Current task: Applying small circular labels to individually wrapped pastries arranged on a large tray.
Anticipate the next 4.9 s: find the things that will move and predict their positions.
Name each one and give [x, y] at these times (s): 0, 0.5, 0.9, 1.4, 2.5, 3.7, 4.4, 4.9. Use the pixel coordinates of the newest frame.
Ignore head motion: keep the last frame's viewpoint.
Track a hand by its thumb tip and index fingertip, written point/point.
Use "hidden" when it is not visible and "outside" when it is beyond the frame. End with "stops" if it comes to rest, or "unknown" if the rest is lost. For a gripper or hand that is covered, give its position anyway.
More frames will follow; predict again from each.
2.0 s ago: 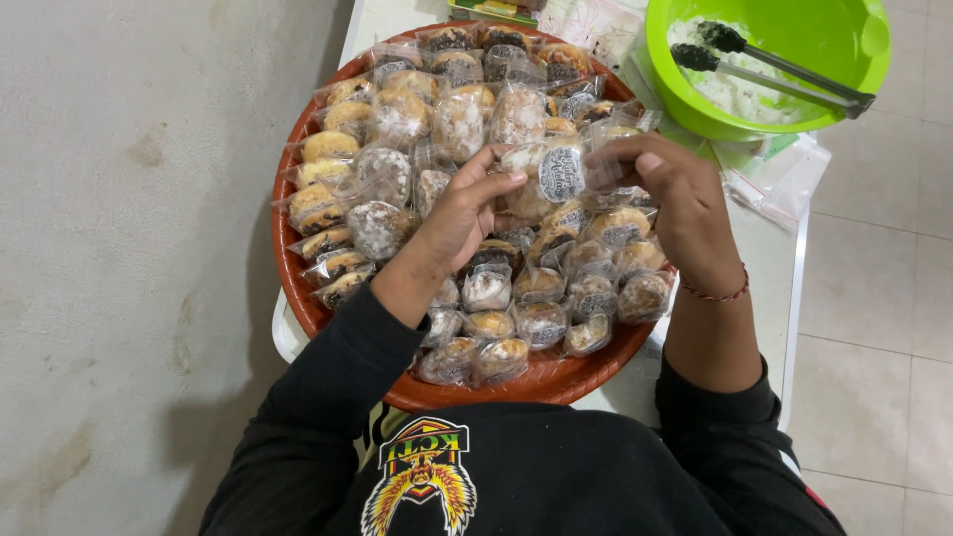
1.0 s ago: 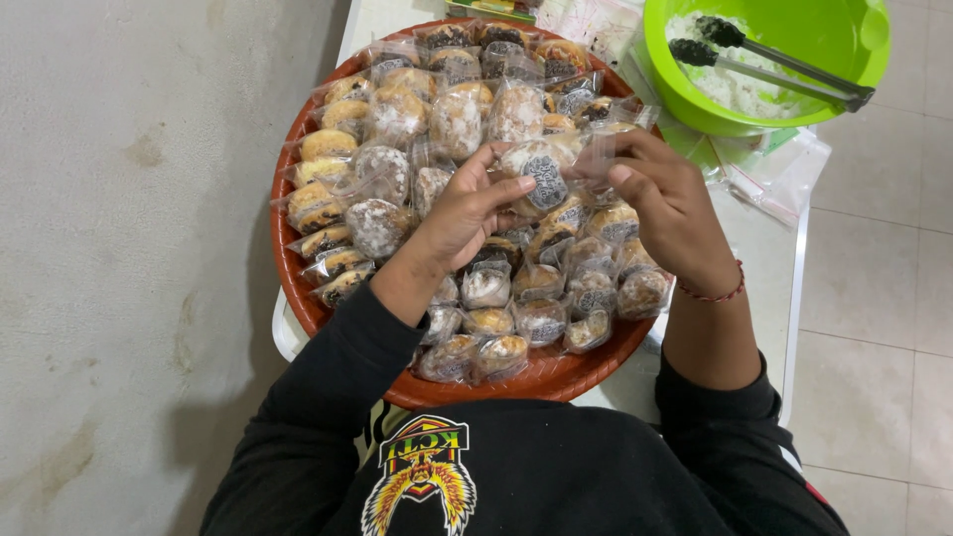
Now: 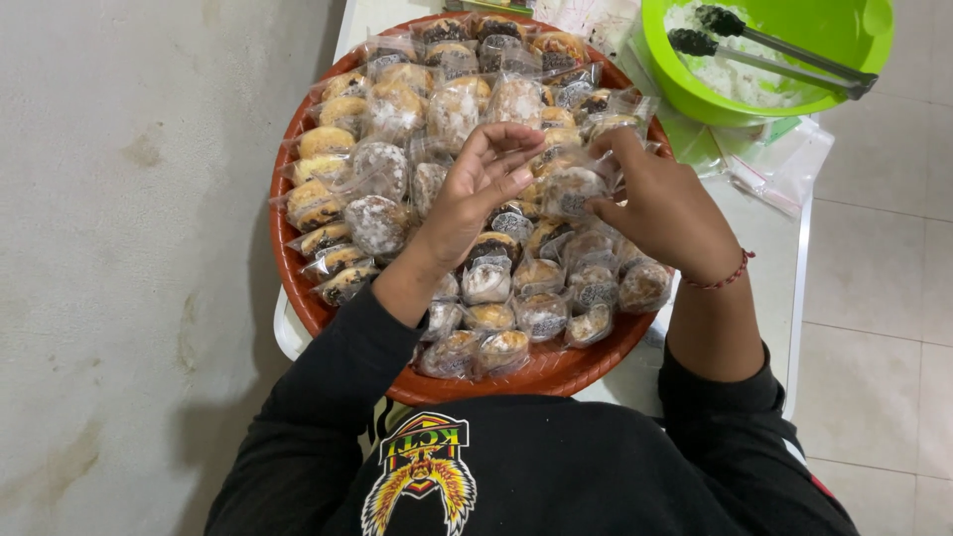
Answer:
wrapped oval powdered pastry: [429, 185] [429, 185] [429, 185] [429, 185] [429, 185] [460, 175] [462, 170] [495, 216]
left hand: [529, 178]/[527, 136] [516, 167]/[517, 150] [511, 170]/[513, 158] [438, 136]/[444, 120] [446, 154]/[444, 157] [445, 154]/[436, 154] [445, 159]/[438, 153] [470, 169]/[468, 162]
right hand: [592, 208]/[595, 159] [675, 137]/[688, 139] [764, 121]/[775, 159] [757, 153]/[790, 167] [564, 217]/[548, 197] unknown

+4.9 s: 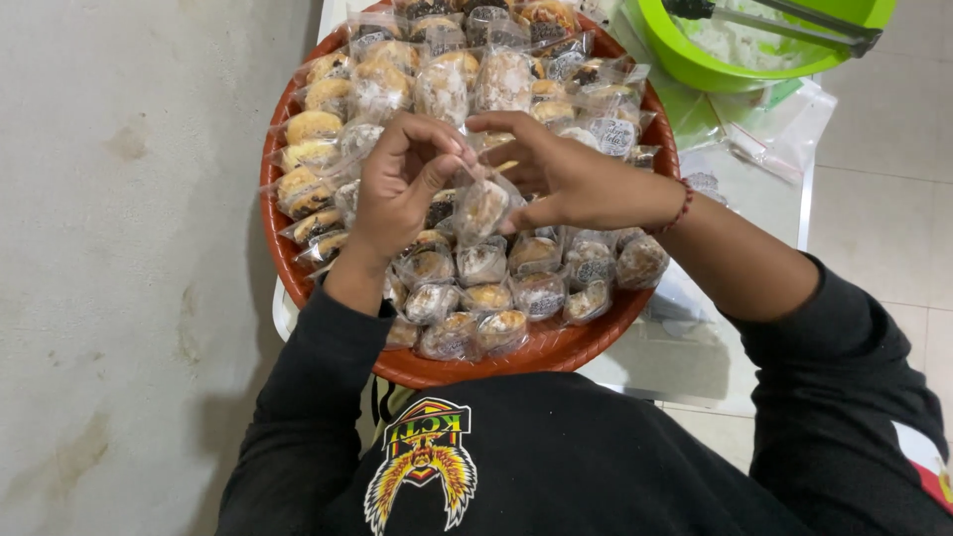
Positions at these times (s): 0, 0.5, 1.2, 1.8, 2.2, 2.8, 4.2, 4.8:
wrapped oval powdered pastry: [481, 208] [496, 178] [435, 139] [448, 148] [443, 148] [447, 145] [438, 149] [472, 169]
round printed label: hidden hidden hidden hidden hidden [700, 193] [767, 133] [577, 161]
left hand: [457, 158]/[454, 150] [444, 140]/[429, 83] [429, 164]/[435, 104] [425, 160]/[425, 112] [422, 159]/[421, 112] [428, 157]/[426, 111] [423, 157]/[424, 114] [467, 186]/[468, 144]
right hand: [501, 230]/[468, 126] [505, 201]/[474, 142] [694, 96]/[701, 79] [727, 177]/[734, 154] [731, 158]/[718, 163] [739, 202]/[720, 210] [793, 136]/[786, 134] [603, 135]/[582, 138]

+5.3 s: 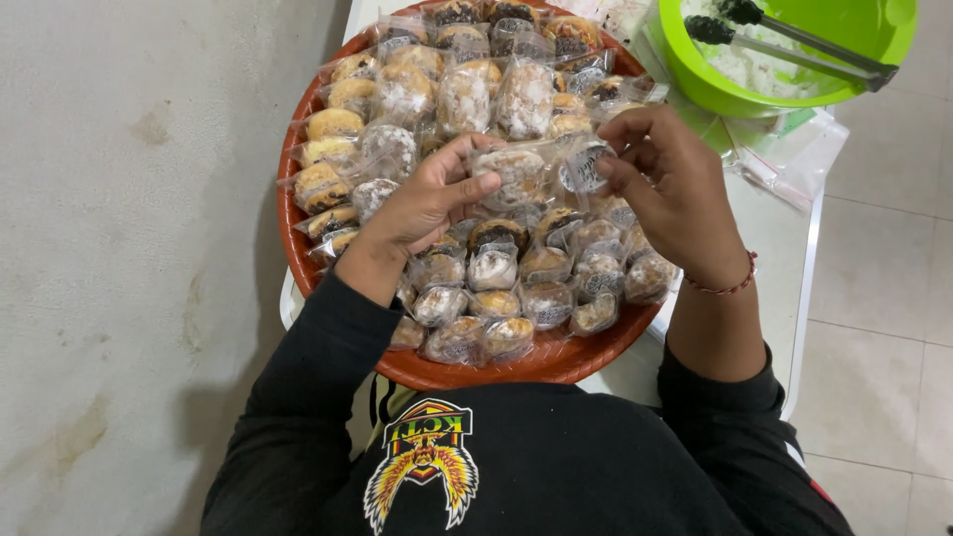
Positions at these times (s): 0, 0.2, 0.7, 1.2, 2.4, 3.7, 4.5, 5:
wrapped oval powdered pastry: [511, 177] [512, 178] [514, 180] [515, 187] [515, 181] [511, 178] [522, 186] [540, 188]
round printed label: [591, 168] [585, 162] [565, 179] [544, 191] [525, 183] [511, 184] [529, 194] [539, 199]
left hand: [493, 184]/[502, 151] [495, 184]/[504, 151] [497, 182]/[504, 150] [505, 183]/[510, 151] [510, 186]/[511, 150] [507, 187]/[505, 148] [516, 214]/[505, 159] [508, 182]/[496, 137]
right hand: [599, 165]/[609, 141] [596, 173]/[601, 139] [591, 171]/[596, 152] [578, 181]/[568, 167] [589, 175]/[552, 176] [567, 195]/[544, 193] [532, 251]/[554, 131] [544, 217]/[551, 155]

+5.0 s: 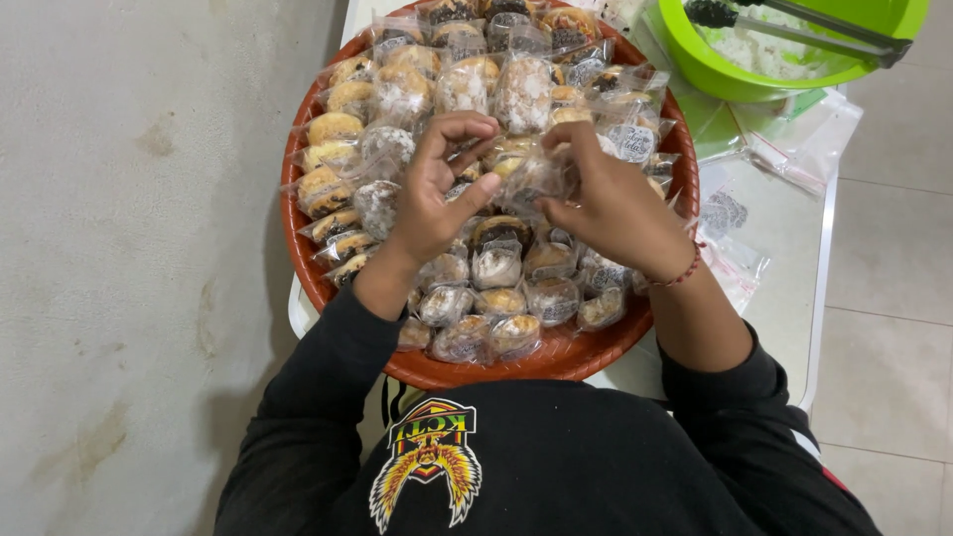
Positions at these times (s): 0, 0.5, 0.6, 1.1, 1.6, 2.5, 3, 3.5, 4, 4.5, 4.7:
wrapped round powdered pastry: [378, 205] [378, 205] [378, 205] [378, 205] [379, 206] [436, 112] [454, 112] [466, 116] [475, 132] stops
left hand: [502, 177]/[488, 133] [491, 173]/[485, 147] [481, 168]/[479, 149] [352, 166]/[331, 155] [394, 218]/[347, 218] [456, 141]/[443, 91] [467, 134]/[450, 79] [475, 137]/[464, 92] [482, 151]/[474, 104] stops
right hand: [542, 211]/[547, 148] [567, 193]/[576, 129] [602, 181]/[616, 124] [724, 202]/[764, 153] [714, 214]/[755, 159] [717, 213]/[754, 157] [770, 187]/[770, 177] [717, 184]/[737, 174] [689, 186]/[727, 189] [715, 171]/[725, 180] [725, 167]/[734, 181]

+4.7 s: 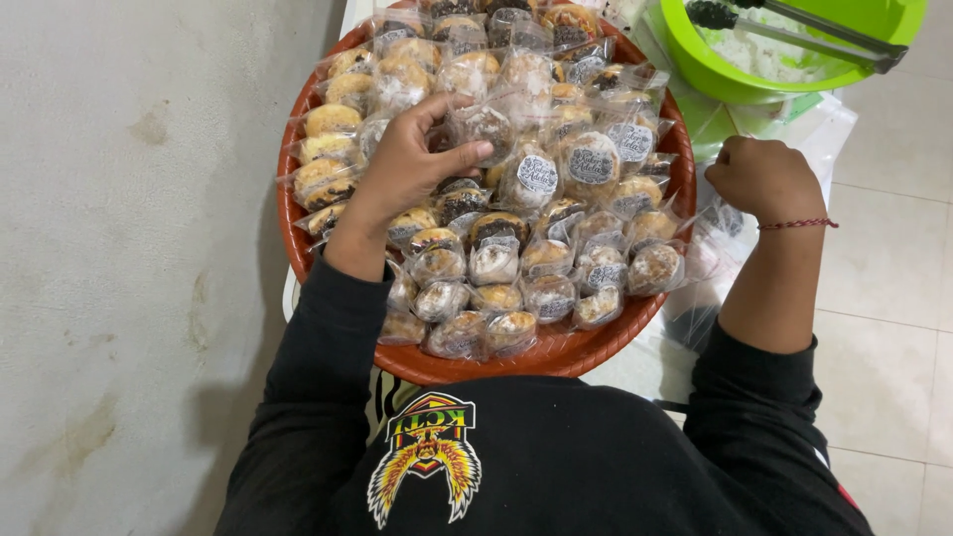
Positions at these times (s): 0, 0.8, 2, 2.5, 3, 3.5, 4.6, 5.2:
wrapped round powdered pastry: [479, 132] [477, 135] [494, 169] [501, 188] stops
round printed label: hidden hidden [642, 154] [545, 179] [538, 182] [596, 144] [531, 182] [511, 192]
left hand: [487, 151]/[474, 99] [485, 153]/[473, 104] [502, 191]/[508, 151] [513, 227]/[525, 185] [514, 228]/[521, 165] [514, 216]/[525, 166] stops
right hand: [723, 171]/[732, 185] [736, 162]/[733, 191] [659, 138]/[660, 129] [567, 182]/[572, 146] [559, 175]/[558, 169] [591, 147]/[584, 107] [566, 157]/[548, 162] [550, 178]/[527, 181]

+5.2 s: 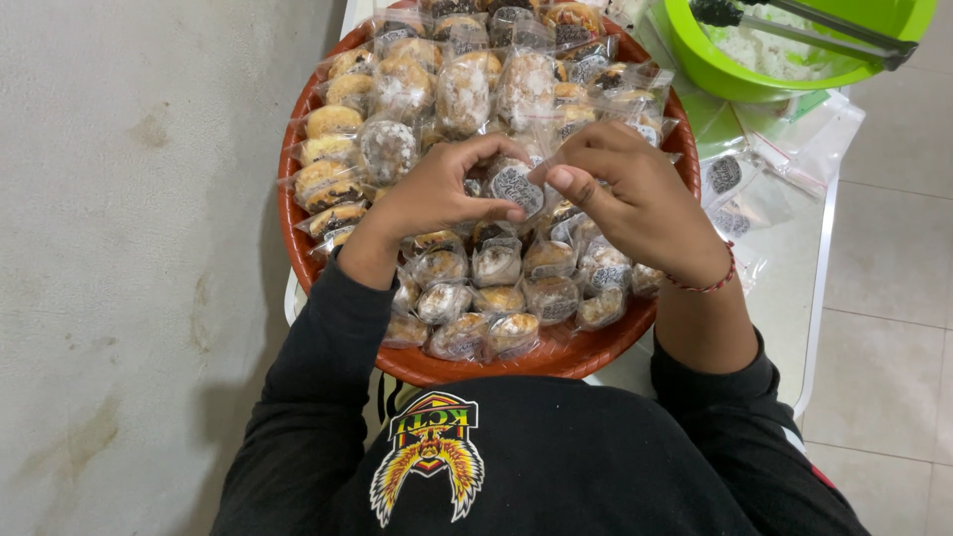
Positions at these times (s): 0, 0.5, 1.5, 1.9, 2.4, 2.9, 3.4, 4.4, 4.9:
wrapped round powdered pastry: [512, 186] [480, 155] [470, 172] stops
wrapped round powdered pastry: [387, 149] [387, 149] hidden hidden [384, 147] [399, 127] [507, 136] [514, 165] [534, 201]
round printed label: [515, 191] [491, 165] [471, 168] [466, 164] [466, 164] [466, 164] hidden hidden hidden
round printed label: [724, 174] [724, 174] [724, 174] [724, 174] [724, 174] [724, 174] [724, 174] [728, 158] [647, 156]
left hand: [521, 214]/[529, 167] [497, 169]/[488, 135] [479, 169]/[461, 89] [393, 85]/[380, 47] [404, 163]/[360, 116] [422, 149]/[398, 107] [520, 150]/[516, 95] [532, 196]/[538, 139] [535, 229]/[559, 181]
right hand: [555, 176]/[531, 179] [621, 150]/[586, 136] [769, 120]/[753, 105] [794, 121]/[839, 105] [834, 119]/[861, 124] [833, 122]/[860, 126] [809, 152]/[825, 144] [736, 148]/[741, 149] [657, 155]/[672, 154]

